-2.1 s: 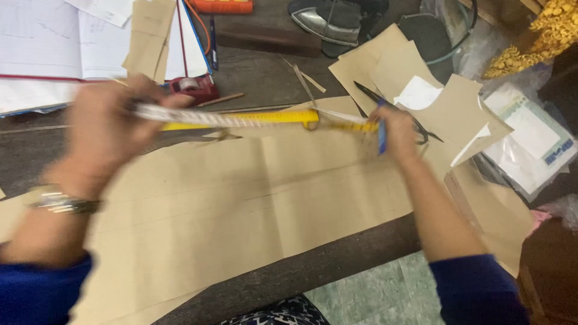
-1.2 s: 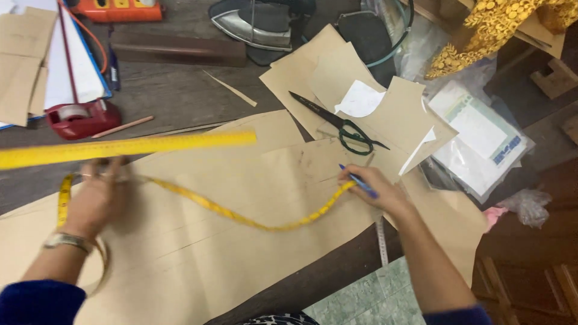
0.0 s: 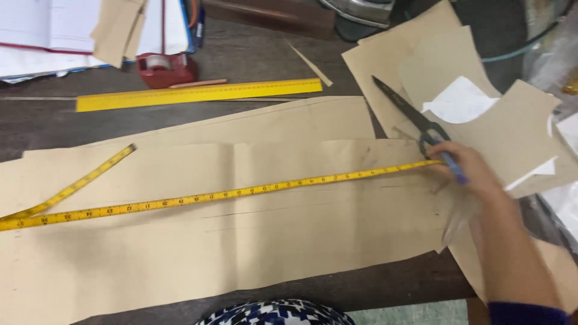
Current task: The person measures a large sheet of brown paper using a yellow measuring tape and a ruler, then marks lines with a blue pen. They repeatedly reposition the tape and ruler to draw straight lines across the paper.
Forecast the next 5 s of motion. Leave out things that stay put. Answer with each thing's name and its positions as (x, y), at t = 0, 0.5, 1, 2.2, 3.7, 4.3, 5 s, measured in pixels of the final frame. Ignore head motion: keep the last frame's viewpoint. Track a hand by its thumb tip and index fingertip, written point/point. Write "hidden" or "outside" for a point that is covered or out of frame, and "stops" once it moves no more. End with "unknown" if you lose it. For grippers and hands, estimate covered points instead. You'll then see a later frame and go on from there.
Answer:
yellow measuring tape: (190, 200) (203, 193) (210, 195) (193, 197) (259, 176) (253, 172) (262, 167)
blue ballpoint pen: (449, 161) (478, 171) (430, 153) (346, 98) stops
right hand: (431, 166)/(431, 153) (467, 186)/(461, 162) (432, 154)/(430, 142) (317, 191)/(317, 176) (423, 161)/(426, 167) (423, 162)/(426, 167) (427, 165)/(430, 165)

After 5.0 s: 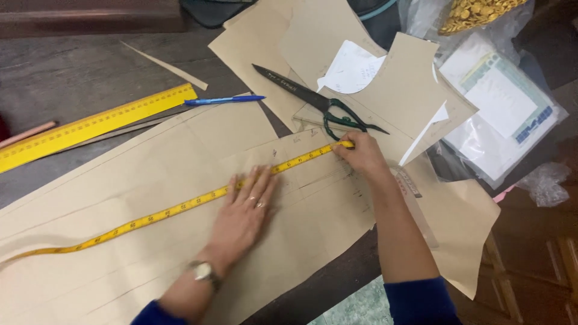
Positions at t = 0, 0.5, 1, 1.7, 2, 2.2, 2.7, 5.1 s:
yellow measuring tape: (144, 221) (159, 215) (160, 214) (122, 226) (129, 224) (127, 228) (90, 246) (67, 256)
left hand: (272, 211)/(276, 179) (288, 206)/(284, 169) (288, 204)/(283, 169) (283, 205)/(277, 170) (276, 210)/(268, 175) (204, 229)/(191, 195) outside outside
right hand: (335, 148)/(338, 147) (333, 146)/(336, 149) (332, 146)/(335, 149) (319, 152)/(321, 152) (286, 168)/(321, 153) (288, 170)/(325, 155) (282, 173)/(320, 159) unknown

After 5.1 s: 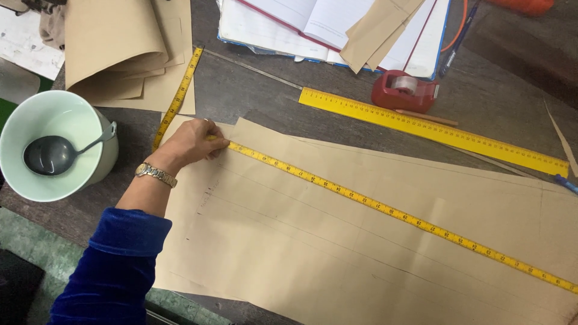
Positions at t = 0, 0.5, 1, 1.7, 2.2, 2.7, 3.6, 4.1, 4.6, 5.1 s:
yellow measuring tape: (393, 212) (394, 213) (382, 208) (357, 202) (362, 204) (386, 208) (387, 209) (390, 210) (392, 210) (396, 211)

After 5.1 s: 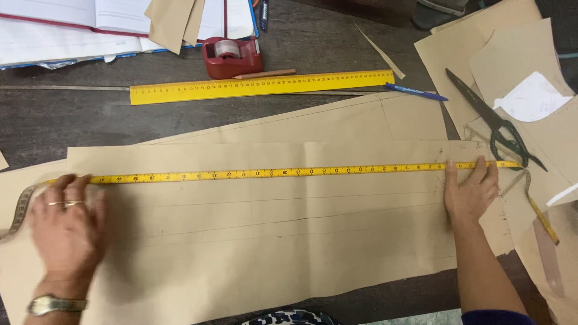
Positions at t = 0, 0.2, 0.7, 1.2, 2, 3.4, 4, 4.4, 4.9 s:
yellow measuring tape: (271, 172) (270, 173) (272, 173) (272, 172) (272, 174) (272, 173) (257, 199) (237, 250) (237, 250)
blue ballpoint pen: (416, 92) (416, 92) (416, 92) (416, 92) (412, 93) (386, 154) (410, 175) (402, 159) (420, 164)
left hand: (105, 196)/(92, 177) (227, 199)/(226, 183) (331, 210)/(330, 176) (329, 209)/(328, 175) (329, 209)/(326, 179) (311, 197)/(313, 177) (152, 227)/(149, 234) (167, 136)/(159, 121) (178, 92)/(170, 88)
right hand: (451, 164)/(482, 157) (451, 163)/(482, 158) (450, 163)/(481, 157) (449, 163)/(481, 157) (416, 107)/(419, 97) (371, 155)/(362, 152) (403, 195)/(406, 190) (392, 160)/(382, 158) (415, 159)/(408, 154)

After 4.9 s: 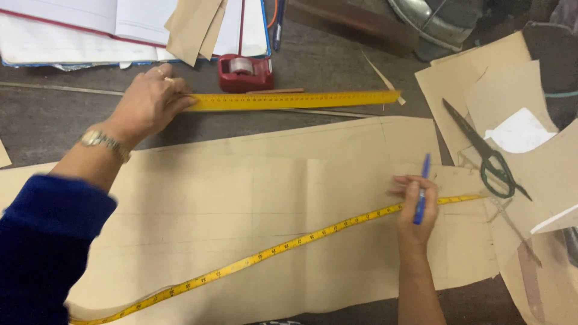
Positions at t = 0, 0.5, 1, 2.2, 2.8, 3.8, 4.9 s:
yellow ruler: (275, 100) (241, 206) (226, 196) (233, 189) (209, 189) (211, 188) (216, 189)
blue ballpoint pen: (422, 190) (380, 206) (365, 198) (367, 200) (366, 201) (371, 202) (374, 202)
left hand: (191, 103)/(183, 98) (135, 196)/(122, 186) (103, 208)/(75, 191) (104, 204)/(85, 186) (111, 200)/(90, 187) (125, 195)/(85, 184) (135, 199)/(82, 186)
right hand: (415, 183)/(408, 178) (359, 204)/(373, 191) (340, 207)/(355, 189) (347, 199)/(358, 189) (349, 199)/(356, 191) (350, 198)/(359, 197) (358, 197)/(360, 194)

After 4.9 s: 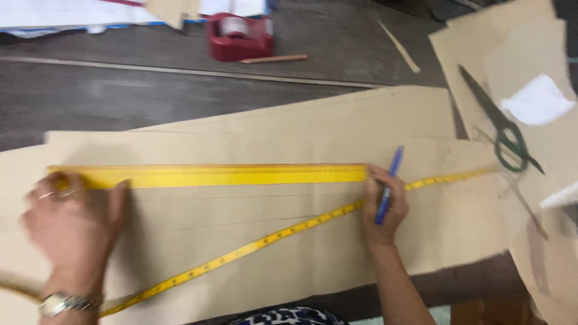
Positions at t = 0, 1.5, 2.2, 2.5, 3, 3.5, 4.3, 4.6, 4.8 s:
yellow measuring tape: (239, 253) (239, 253) (248, 243) (247, 255) (252, 268) stops
yellow ruler: (215, 175) (219, 172) (205, 171) (227, 175) (391, 180) (387, 177) (385, 175) (388, 176) (400, 177)
blue ballpoint pen: (389, 185) (206, 155) (417, 180) (438, 228) (501, 202) (513, 193) (504, 192) stops
left hand: (125, 187)/(63, 174) (169, 179)/(79, 172) (162, 183)/(74, 176) (183, 188)/(99, 170) (319, 205)/(294, 176) (305, 202)/(294, 175) (298, 200)/(296, 181) (302, 202)/(301, 181) (311, 204)/(312, 184)
right hand: (370, 180)/(372, 176) (192, 165)/(183, 161) (406, 187)/(402, 177) (425, 233)/(427, 228) (484, 201)/(489, 188) (490, 191)/(506, 180) (487, 191)/(493, 180) (487, 192)/(493, 181) (493, 194)/(497, 185)

